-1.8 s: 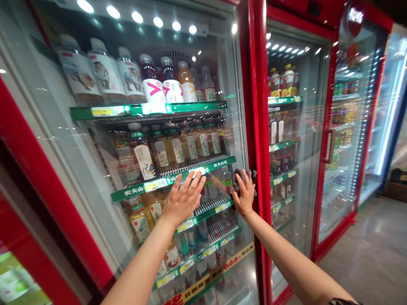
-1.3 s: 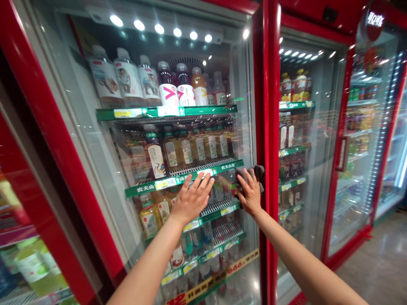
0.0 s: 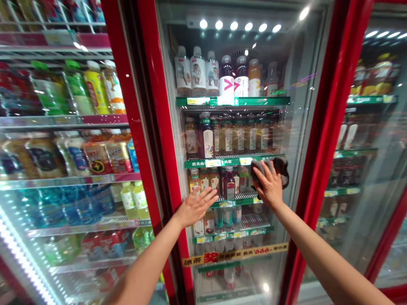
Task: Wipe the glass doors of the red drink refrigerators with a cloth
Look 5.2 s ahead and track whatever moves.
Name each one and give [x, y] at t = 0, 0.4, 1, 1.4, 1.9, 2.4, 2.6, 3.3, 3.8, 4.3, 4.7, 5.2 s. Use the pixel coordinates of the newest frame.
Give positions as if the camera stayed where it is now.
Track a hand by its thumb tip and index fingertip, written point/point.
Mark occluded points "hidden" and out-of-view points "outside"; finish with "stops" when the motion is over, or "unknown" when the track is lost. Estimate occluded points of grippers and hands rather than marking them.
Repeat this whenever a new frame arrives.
dark gray cloth with yellow trim: [271, 173] [252, 177] [241, 163] [229, 169] [208, 171] [192, 186] [188, 179] [211, 190] [237, 183] [262, 174] [274, 178] [286, 173]
left hand: [206, 209]/[218, 198] [205, 209]/[217, 198] [206, 211]/[217, 201] [193, 225]/[205, 216] [194, 227]/[200, 218] unknown
right hand: [251, 180]/[249, 166] [236, 186]/[229, 175] [226, 173]/[222, 160] [214, 183]/[205, 173] [192, 190]/[181, 181] [182, 206]/[169, 202] [178, 207]/[167, 203] [204, 211]/[193, 207] [225, 197]/[216, 189] [248, 185]/[242, 173] [262, 188]/[256, 175] [273, 183]/[269, 169]

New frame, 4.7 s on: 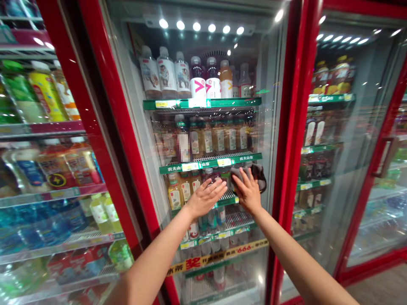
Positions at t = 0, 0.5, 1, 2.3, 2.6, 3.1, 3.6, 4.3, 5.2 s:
dark gray cloth with yellow trim: [249, 180] [261, 174] [269, 177] [262, 209] [247, 212] [240, 220] [233, 222] [209, 222] [184, 230]
left hand: [215, 200]/[228, 191] [218, 194]/[232, 185] [220, 193]/[233, 184] [220, 195]/[232, 185] [220, 196]/[233, 186] [219, 196]/[232, 187] [182, 197]/[193, 186] [178, 199]/[188, 188] [178, 200]/[188, 189]
right hand: [239, 191]/[232, 178] [249, 185]/[245, 171] [256, 186]/[257, 171] [250, 216]/[248, 203] [238, 220]/[233, 208] [233, 228]/[224, 217] [221, 229]/[215, 215] [199, 231]/[195, 216] [173, 241]/[167, 226]

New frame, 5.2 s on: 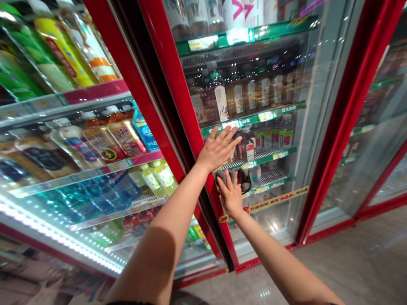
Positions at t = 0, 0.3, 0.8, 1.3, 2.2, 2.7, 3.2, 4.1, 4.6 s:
dark gray cloth with yellow trim: [234, 181] [229, 189] [224, 189] [226, 188] [269, 175] [282, 175] [291, 174] [306, 178] [300, 184]
left hand: [228, 153]/[242, 137] [228, 153]/[243, 137] [228, 153]/[242, 138] [229, 152]/[243, 137] [229, 151]/[244, 136] [229, 150]/[244, 136] [261, 163]/[279, 157] [266, 166]/[280, 159] [266, 166]/[280, 159]
right hand: [225, 192]/[218, 180] [221, 203]/[207, 196] [214, 204]/[202, 196] [215, 202]/[204, 195] [252, 180]/[257, 166] [271, 176]/[281, 162] [288, 171]/[302, 160] [303, 167]/[317, 160] [297, 175]/[311, 169]

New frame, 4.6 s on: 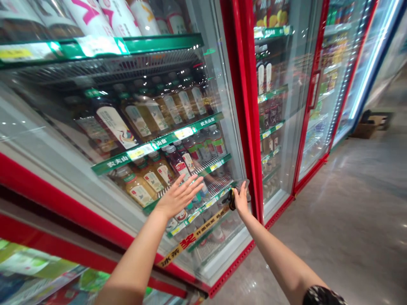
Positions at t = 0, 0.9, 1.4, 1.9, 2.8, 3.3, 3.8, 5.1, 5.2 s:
dark gray cloth with yellow trim: [238, 196] [223, 205] [210, 214] [206, 217] [222, 197] [227, 203] [218, 214] [167, 251] [164, 248]
left hand: [193, 196]/[204, 185] [193, 199]/[204, 188] [190, 200]/[202, 189] [191, 201]/[203, 189] [190, 215]/[194, 205] [196, 222]/[195, 213] [201, 263]/[200, 258] [197, 260]/[197, 253] [197, 261]/[197, 252]
right hand: [234, 188]/[245, 178] [218, 219]/[206, 211] [207, 228]/[193, 222] [203, 232]/[189, 234] [217, 208]/[208, 208] [216, 212]/[209, 209] [207, 227]/[199, 223] [161, 276]/[147, 276] [157, 274]/[144, 273]

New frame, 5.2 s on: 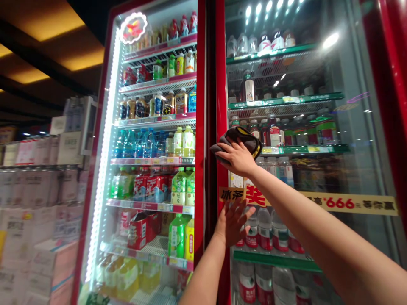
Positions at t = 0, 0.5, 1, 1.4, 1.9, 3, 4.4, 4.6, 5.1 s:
dark gray cloth with yellow trim: [237, 146] [235, 161] [254, 173] [253, 169] [244, 178] [237, 171] [297, 185] [292, 166] [304, 175]
left hand: [248, 226]/[253, 208] [246, 225]/[254, 212] [246, 207]/[249, 190] [257, 171]/[255, 156] [258, 182]/[256, 162] [249, 172]/[248, 155] [311, 192]/[322, 178] [307, 174]/[316, 160] [313, 180]/[333, 170]
right hand: [221, 166]/[215, 158] [220, 182]/[213, 173] [243, 174]/[235, 162] [272, 153]/[260, 145] [332, 189]/[320, 174] unknown

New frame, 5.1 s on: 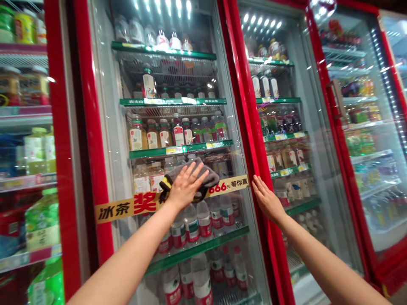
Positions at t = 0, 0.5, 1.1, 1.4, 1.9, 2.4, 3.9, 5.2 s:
dark gray cloth with yellow trim: [189, 181] [207, 185] [221, 183] [230, 171] [231, 186] [227, 201] [200, 210] [152, 227]
left hand: [198, 184]/[209, 173] [221, 193]/[227, 177] [232, 186]/[242, 180] [241, 177]/[249, 170] [245, 190]/[251, 181] [237, 200]/[245, 191] [211, 212]/[220, 200] [165, 222]/[169, 203]
right hand: [258, 195]/[248, 183] [257, 195]/[253, 181] [260, 195]/[259, 181] [260, 195]/[259, 181] [260, 195]/[259, 181] [260, 195]/[259, 182] [259, 197]/[259, 184] [260, 201]/[260, 185]

